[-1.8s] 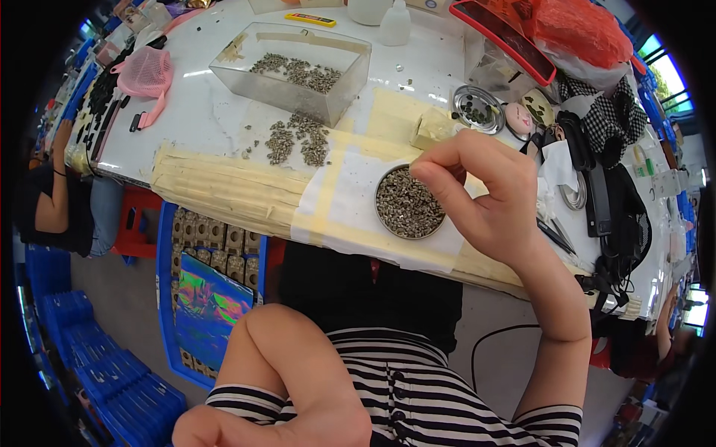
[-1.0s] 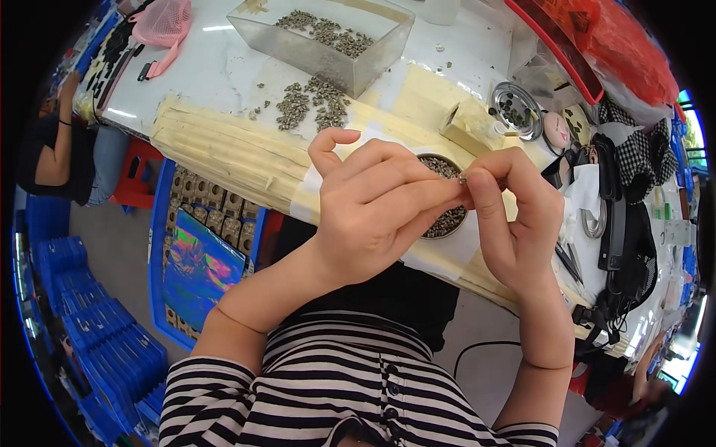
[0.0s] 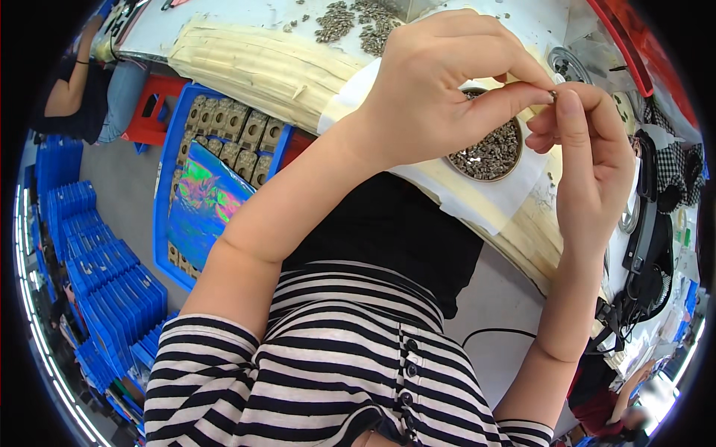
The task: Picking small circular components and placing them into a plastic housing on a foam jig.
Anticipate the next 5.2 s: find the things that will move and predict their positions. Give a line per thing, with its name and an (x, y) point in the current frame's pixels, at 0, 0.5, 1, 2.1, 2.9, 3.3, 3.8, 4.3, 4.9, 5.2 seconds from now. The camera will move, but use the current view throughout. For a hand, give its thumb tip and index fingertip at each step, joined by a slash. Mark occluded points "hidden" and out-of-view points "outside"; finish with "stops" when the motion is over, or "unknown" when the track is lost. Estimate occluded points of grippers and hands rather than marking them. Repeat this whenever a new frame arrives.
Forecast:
small metal component: (553, 95) (529, 91) (521, 83) (516, 86) (521, 112) (518, 110) (512, 93) (517, 97) (519, 109) (514, 99)
left hand: (536, 101)/(542, 89) (502, 84)/(523, 77) (502, 89)/(511, 75) (496, 94)/(509, 78) (505, 110)/(516, 95) (497, 114)/(517, 94) (493, 103)/(510, 80) (496, 104)/(512, 88) (493, 116)/(520, 98) (493, 96)/(508, 84)
right hand: (567, 96)/(543, 93) (535, 96)/(527, 100) (520, 117)/(537, 79) (519, 126)/(535, 79) (529, 111)/(520, 113) (525, 113)/(523, 118) (517, 120)/(528, 84) (520, 121)/(539, 88) (514, 123)/(517, 105) (517, 127)/(535, 90)

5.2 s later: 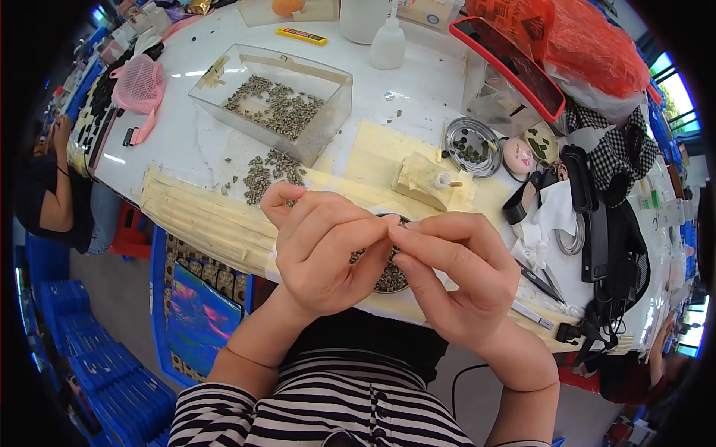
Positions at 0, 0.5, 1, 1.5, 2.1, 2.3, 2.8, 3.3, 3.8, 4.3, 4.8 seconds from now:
small metal component: (392, 231) (405, 235) (396, 221) (400, 230) (404, 226) (405, 237) stops
left hand: (382, 225)/(384, 220) (393, 241)/(402, 226) (384, 232)/(390, 222) (389, 232)/(396, 226) (383, 227)/(391, 220) (384, 234)/(394, 230) (389, 239)/(394, 232) (389, 234)/(391, 227) (390, 238)/(392, 231) (390, 242)/(399, 231) (391, 239)/(400, 230)
right hand: (400, 252)/(397, 228) (406, 249)/(406, 232) (412, 239)/(410, 218) (406, 250)/(410, 227) (409, 238)/(413, 226) (407, 242)/(407, 233) (413, 236)/(403, 236) (410, 239)/(409, 234) (409, 238)/(406, 236) stops

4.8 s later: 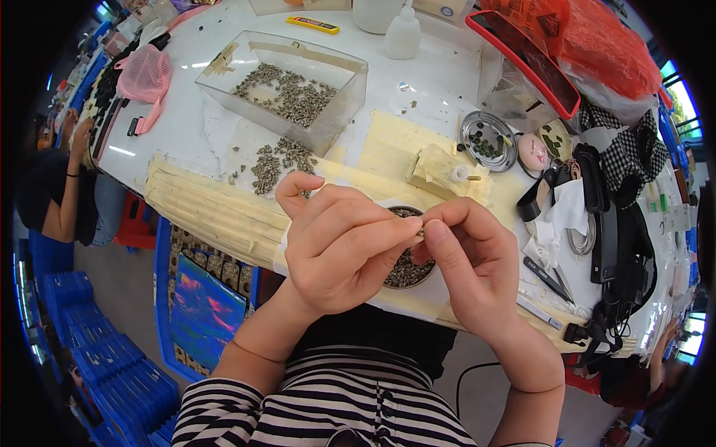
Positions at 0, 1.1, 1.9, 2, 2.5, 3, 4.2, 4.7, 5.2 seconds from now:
small metal component: (422, 230) (419, 215) hidden hidden hidden hidden hidden hidden hidden
small metal component: (236, 148) (236, 148) (236, 148) (236, 148) hidden hidden (411, 227) (407, 220) (408, 221)
left hand: (406, 232)/(417, 224) (399, 216)/(403, 210) (229, 177)/(227, 162) (225, 167)/(223, 153) (227, 147)/(228, 137) (380, 223)/(381, 202) (405, 244)/(408, 220) (397, 233)/(404, 213) (396, 229)/(409, 210)
right hand: (429, 228)/(418, 228) (437, 220)/(426, 217) (439, 221)/(427, 218) (437, 222)/(425, 219) (428, 221)/(421, 220) (423, 225)/(417, 224) (422, 229)/(413, 236) (413, 232)/(418, 228) (415, 233)/(424, 225)

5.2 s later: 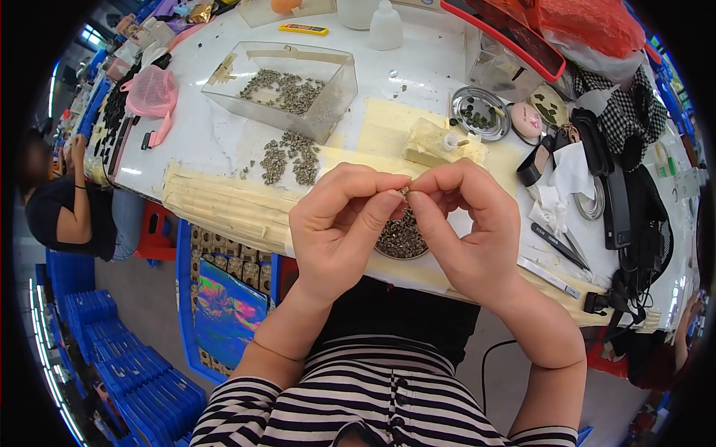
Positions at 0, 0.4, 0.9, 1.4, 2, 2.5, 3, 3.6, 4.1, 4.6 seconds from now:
thin needle applicator: (462, 143) (462, 143) (462, 143) (462, 143) (462, 143) (462, 143) (459, 142) (465, 158) (457, 161) (458, 162)
left hand: (393, 198)/(402, 179) (396, 207)/(396, 181) (400, 188)/(398, 172) (397, 182)/(400, 165) (397, 193)/(397, 175) (390, 186)/(389, 170) (394, 184)/(393, 165) (399, 188)/(401, 169) unknown
right hand: (412, 200)/(419, 191) (412, 201)/(420, 190) (416, 195)/(425, 183) (424, 189)/(426, 176) (420, 195)/(420, 189) (489, 135)/(494, 128) (468, 146)/(476, 145) (470, 151)/(478, 153) stops

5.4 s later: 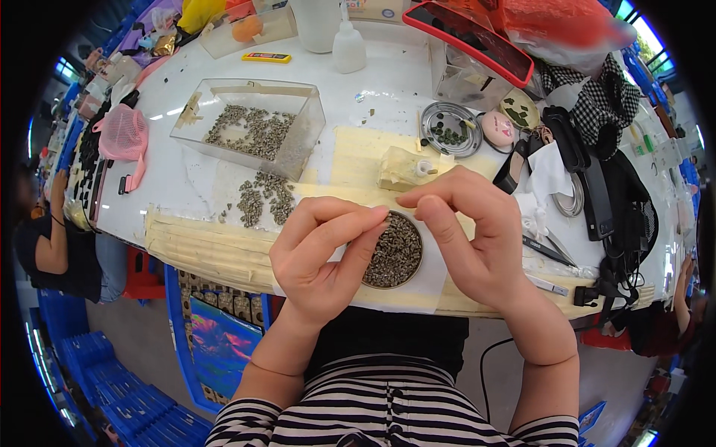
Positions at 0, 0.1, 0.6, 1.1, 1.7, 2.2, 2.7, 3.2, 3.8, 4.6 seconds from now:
small metal component: (387, 217) (388, 219) (390, 229) (389, 230) (383, 216) (380, 217) (377, 208) (375, 212) (366, 204) (379, 221)
left hand: (377, 223)/(379, 207) (377, 225)/(378, 209) (381, 232)/(384, 219) (380, 237)/(383, 225) (372, 222)/(370, 214) (372, 225)/(369, 215) (369, 220)/(366, 208) (369, 222)/(366, 212) (365, 213)/(358, 202) (371, 227)/(371, 217)
right hand: (415, 205)/(413, 201) (398, 220)/(390, 216) (394, 226)/(390, 229) (391, 224)/(382, 230) (398, 227)/(397, 221) (395, 226)/(378, 212) (400, 231)/(388, 207) (394, 229)/(381, 209) (388, 238)/(375, 210) (397, 219)/(372, 219)

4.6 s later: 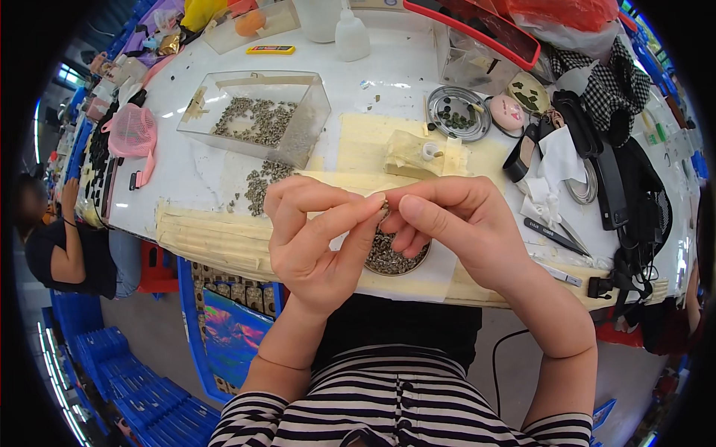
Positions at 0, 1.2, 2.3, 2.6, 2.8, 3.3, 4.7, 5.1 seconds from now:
small metal component: (385, 206) (388, 201) (391, 206) (391, 214) (391, 220) (389, 205) (390, 201) (388, 197)
left hand: (377, 212)/(376, 201) (381, 209)/(378, 200) (386, 216)/(380, 206) (383, 221)/(379, 210) (383, 228)/(380, 215) (381, 215)/(378, 206) (382, 209)/(380, 201) (383, 207)/(377, 199)
right hand: (403, 203)/(378, 204) (401, 214)/(399, 195) (405, 215)/(409, 210) (398, 213)/(392, 218) (400, 213)/(389, 221) (398, 218)/(405, 211) (399, 204)/(398, 206) (396, 200)/(393, 207)

